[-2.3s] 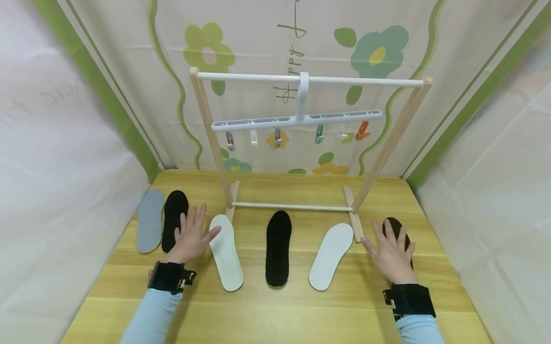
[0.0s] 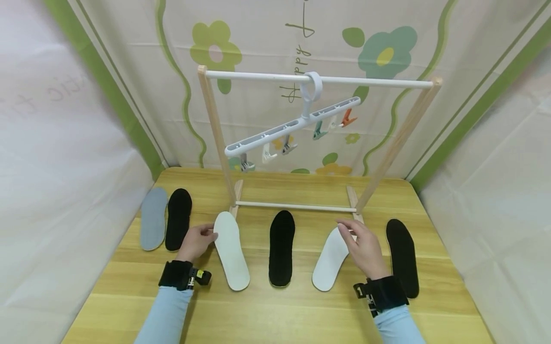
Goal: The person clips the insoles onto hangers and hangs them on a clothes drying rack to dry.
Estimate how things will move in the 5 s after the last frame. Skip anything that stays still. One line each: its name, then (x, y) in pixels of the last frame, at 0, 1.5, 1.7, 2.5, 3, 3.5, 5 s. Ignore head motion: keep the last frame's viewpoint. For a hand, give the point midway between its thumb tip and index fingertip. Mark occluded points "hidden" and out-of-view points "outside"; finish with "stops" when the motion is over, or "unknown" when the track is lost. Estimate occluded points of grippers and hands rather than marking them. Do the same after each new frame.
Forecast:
off-white insole: (231, 250) (236, 222) (237, 219) (234, 216) (232, 216) (232, 216) (241, 210)
left hand: (213, 231) (222, 213) (222, 210) (221, 207) (220, 206) (221, 206) (230, 201)
right hand: (340, 226) (325, 212) (319, 208) (276, 192) (255, 180) (247, 172) (242, 152)

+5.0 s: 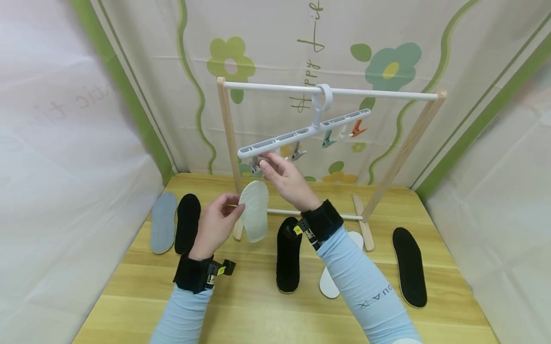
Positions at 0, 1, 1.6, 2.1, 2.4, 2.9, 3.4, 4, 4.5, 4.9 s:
right hand: (257, 156) (253, 164) (257, 165) stops

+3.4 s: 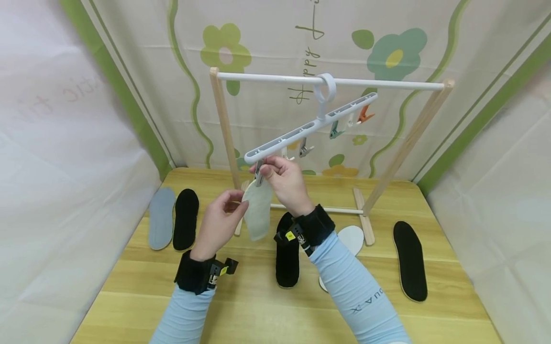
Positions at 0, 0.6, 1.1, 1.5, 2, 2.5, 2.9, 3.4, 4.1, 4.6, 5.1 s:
off-white insole: (257, 207) (257, 208) (256, 207) (255, 206) (255, 206) (255, 205) (254, 203) (252, 198) (256, 192) (256, 188) (254, 184)
right hand: (257, 164) (256, 163) (255, 162) (255, 164) (256, 164) (262, 165) (273, 175) (303, 195) (347, 209) (371, 217) (383, 222)

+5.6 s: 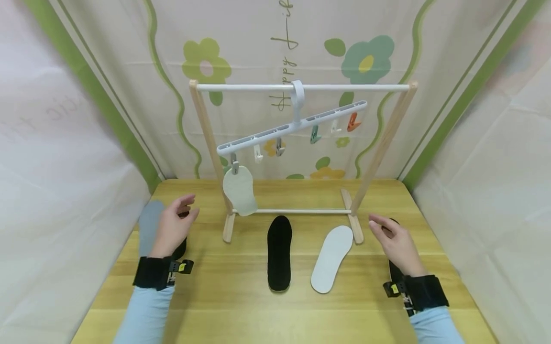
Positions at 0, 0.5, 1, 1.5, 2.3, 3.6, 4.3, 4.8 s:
black insole: (395, 268) (395, 268) (395, 268) (395, 268) (395, 268) (384, 239) (391, 235) (394, 220)
left hand: (194, 203) (181, 220) (206, 236) (227, 245) (244, 250) (248, 247) (249, 224) (252, 213)
right hand: (373, 223) (374, 236) (385, 251) (401, 257) (423, 249) (405, 237) (413, 234) (414, 232)

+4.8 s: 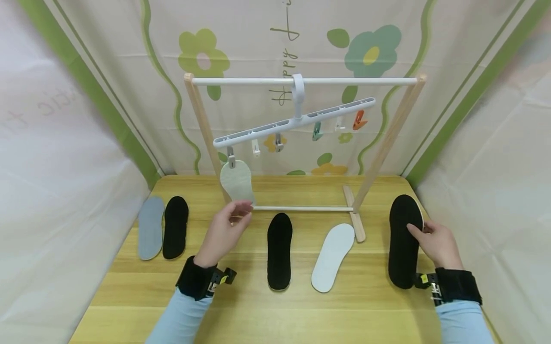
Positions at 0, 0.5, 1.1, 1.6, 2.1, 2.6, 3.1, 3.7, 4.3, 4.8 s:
black insole: (405, 242) (397, 233) (383, 234) (372, 242) (367, 243) (363, 243) (354, 242) (338, 232) (313, 222) (293, 213)
left hand: (251, 212) (251, 206) (250, 204) (249, 193) (250, 179) (253, 165) (252, 150) (252, 136) (254, 136) (256, 139)
right hand: (418, 232) (409, 224) (396, 229) (383, 235) (376, 234) (370, 232) (360, 232) (343, 224) (316, 214) (295, 205)

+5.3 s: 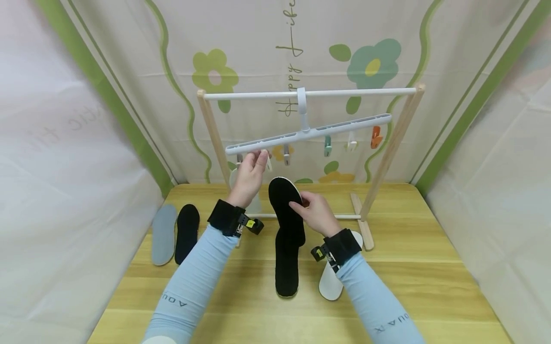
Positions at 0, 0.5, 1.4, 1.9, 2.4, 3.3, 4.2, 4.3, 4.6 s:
black insole: (288, 212) (284, 209) (281, 207) (281, 204) (281, 203) (282, 200) (285, 199) stops
left hand: (266, 151) (268, 152) (269, 153) (271, 153) (274, 156) (273, 157) (277, 171) (278, 175) (281, 184)
right hand: (292, 205) (288, 201) (284, 197) (284, 197) (285, 196) (284, 191) stops

